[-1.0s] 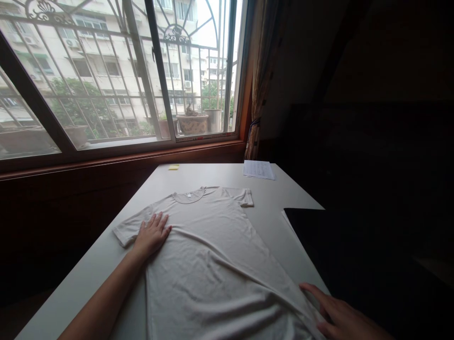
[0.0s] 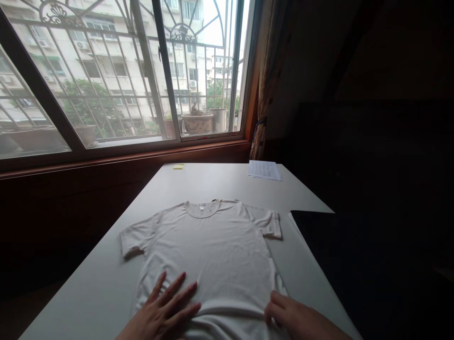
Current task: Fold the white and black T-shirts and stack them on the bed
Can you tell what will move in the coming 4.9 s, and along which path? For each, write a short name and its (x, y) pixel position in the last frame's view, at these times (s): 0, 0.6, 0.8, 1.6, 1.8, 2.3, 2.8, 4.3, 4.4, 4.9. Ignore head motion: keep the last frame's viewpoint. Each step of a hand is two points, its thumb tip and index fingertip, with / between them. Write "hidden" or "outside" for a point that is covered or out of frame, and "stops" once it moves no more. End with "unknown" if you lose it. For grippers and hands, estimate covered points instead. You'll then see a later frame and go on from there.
white T-shirt: (207, 291) (204, 300) (204, 297) (209, 297) (210, 295) (209, 289) (210, 285) (218, 274) stops
left hand: (184, 338)/(202, 310) outside/(201, 338) unknown
right hand: outside/(273, 337) (244, 292)/(236, 265) (252, 305)/(240, 275) (277, 243)/(272, 233) (283, 239)/(279, 231) (277, 239)/(279, 229) (280, 234)/(285, 223) (278, 230)/(272, 216) (275, 233)/(271, 218) (264, 242)/(262, 244)

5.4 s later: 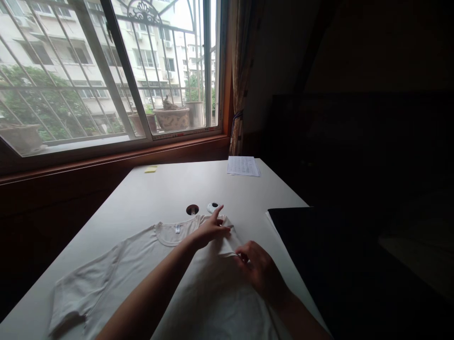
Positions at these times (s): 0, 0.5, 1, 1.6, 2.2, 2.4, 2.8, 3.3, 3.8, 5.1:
left hand: (233, 231)/(223, 207) (230, 237)/(225, 209) (225, 236)/(221, 210) (217, 239)/(219, 219) (217, 237)/(220, 221) (212, 240)/(218, 225) (205, 245)/(218, 230) (220, 231)/(226, 224) (220, 228)/(227, 218) (226, 230)/(233, 219)
right hand: (239, 257)/(237, 258) (253, 260)/(245, 250) (252, 264)/(248, 260) (249, 259)/(250, 263) (239, 263)/(236, 266) (242, 266)/(238, 268) (243, 273)/(242, 275) (251, 274)/(249, 270) (251, 268)/(251, 268) (240, 283)/(233, 273)

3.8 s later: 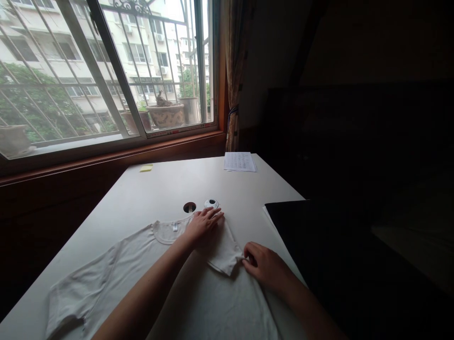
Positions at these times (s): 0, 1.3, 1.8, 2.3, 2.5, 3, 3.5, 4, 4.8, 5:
white T-shirt: (187, 306) (187, 306) (187, 307) (187, 306) (187, 306) (187, 308) (188, 311) (189, 317) (172, 326) (172, 327)
left hand: (217, 224)/(224, 214) (224, 226)/(231, 215) (222, 233)/(230, 222) (210, 233)/(221, 213) (205, 236)/(218, 213) (215, 234)/(226, 222) (227, 242)/(229, 222) (225, 236)/(227, 220) (59, 290)/(58, 279) (54, 297)/(47, 295)
right hand: (249, 262)/(249, 262) (238, 278)/(231, 268) (231, 279)/(230, 281) (239, 267)/(237, 267) (236, 274)/(239, 268) (236, 269)/(239, 268) (236, 269)/(239, 270) (236, 270)/(240, 273) (233, 265)/(238, 271) (223, 275)/(227, 280)

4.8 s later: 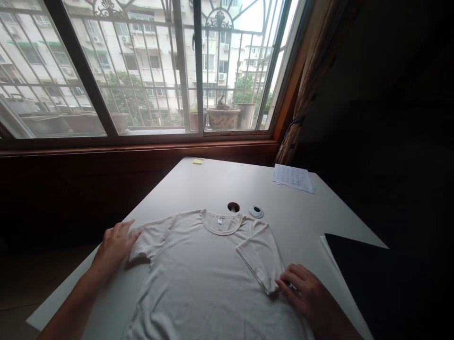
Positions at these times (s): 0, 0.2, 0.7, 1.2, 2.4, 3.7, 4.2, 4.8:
white T-shirt: (211, 302) (210, 304) (209, 303) (200, 301) (204, 301) (204, 294) (204, 296) (206, 304)
left hand: (138, 232)/(137, 224) (133, 235)/(129, 232) (138, 224)/(135, 225) (168, 241)/(175, 229) (150, 262)/(158, 258) (152, 272)/(163, 268) (153, 269)/(163, 257) (153, 269)/(164, 256)
right hand: (278, 280)/(282, 289) (267, 284)/(270, 291) (213, 285)/(214, 289) (185, 223)/(185, 225) (194, 243)/(189, 230) (177, 217)/(177, 207) (173, 285)/(173, 268) (173, 268)/(174, 269)

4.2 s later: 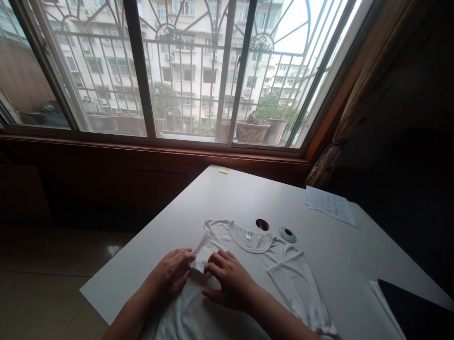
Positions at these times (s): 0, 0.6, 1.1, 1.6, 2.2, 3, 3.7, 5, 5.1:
white T-shirt: (238, 314) (239, 323) (239, 324) (242, 323) (240, 319) (229, 288) (210, 268) stops
left hand: (186, 271)/(197, 261) (186, 271)/(197, 260) (193, 255)/(208, 244) (211, 233)/(216, 221) (222, 256)/(225, 236) (214, 232)/(214, 218) (195, 218)/(195, 207) stops
right hand: (205, 293)/(206, 275) (205, 275)/(206, 276) (206, 286)/(200, 280) (205, 318)/(199, 285) (279, 278)/(281, 258) (260, 243)/(265, 231) (236, 220)/(239, 210) (254, 274)/(254, 252) (263, 296)/(262, 269)

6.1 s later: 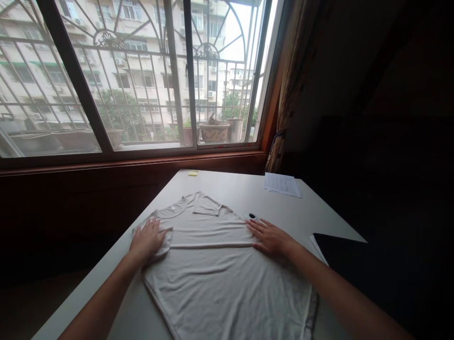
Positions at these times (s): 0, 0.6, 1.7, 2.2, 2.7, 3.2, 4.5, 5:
white T-shirt: (216, 260) (217, 259) (203, 255) (211, 263) (214, 267) (215, 272) (216, 277) (215, 279)
left hand: (164, 232)/(160, 221) (166, 223)/(166, 213) (141, 235)/(136, 227) (140, 264)/(138, 248) (173, 324)/(174, 325) (166, 331)/(167, 337) (160, 331)/outside outside
right hand: (252, 246)/(245, 228) (256, 319)/(249, 282) (247, 331)/(236, 290) (297, 321)/(286, 283) outside/(320, 335) outside/(320, 335) outside outside

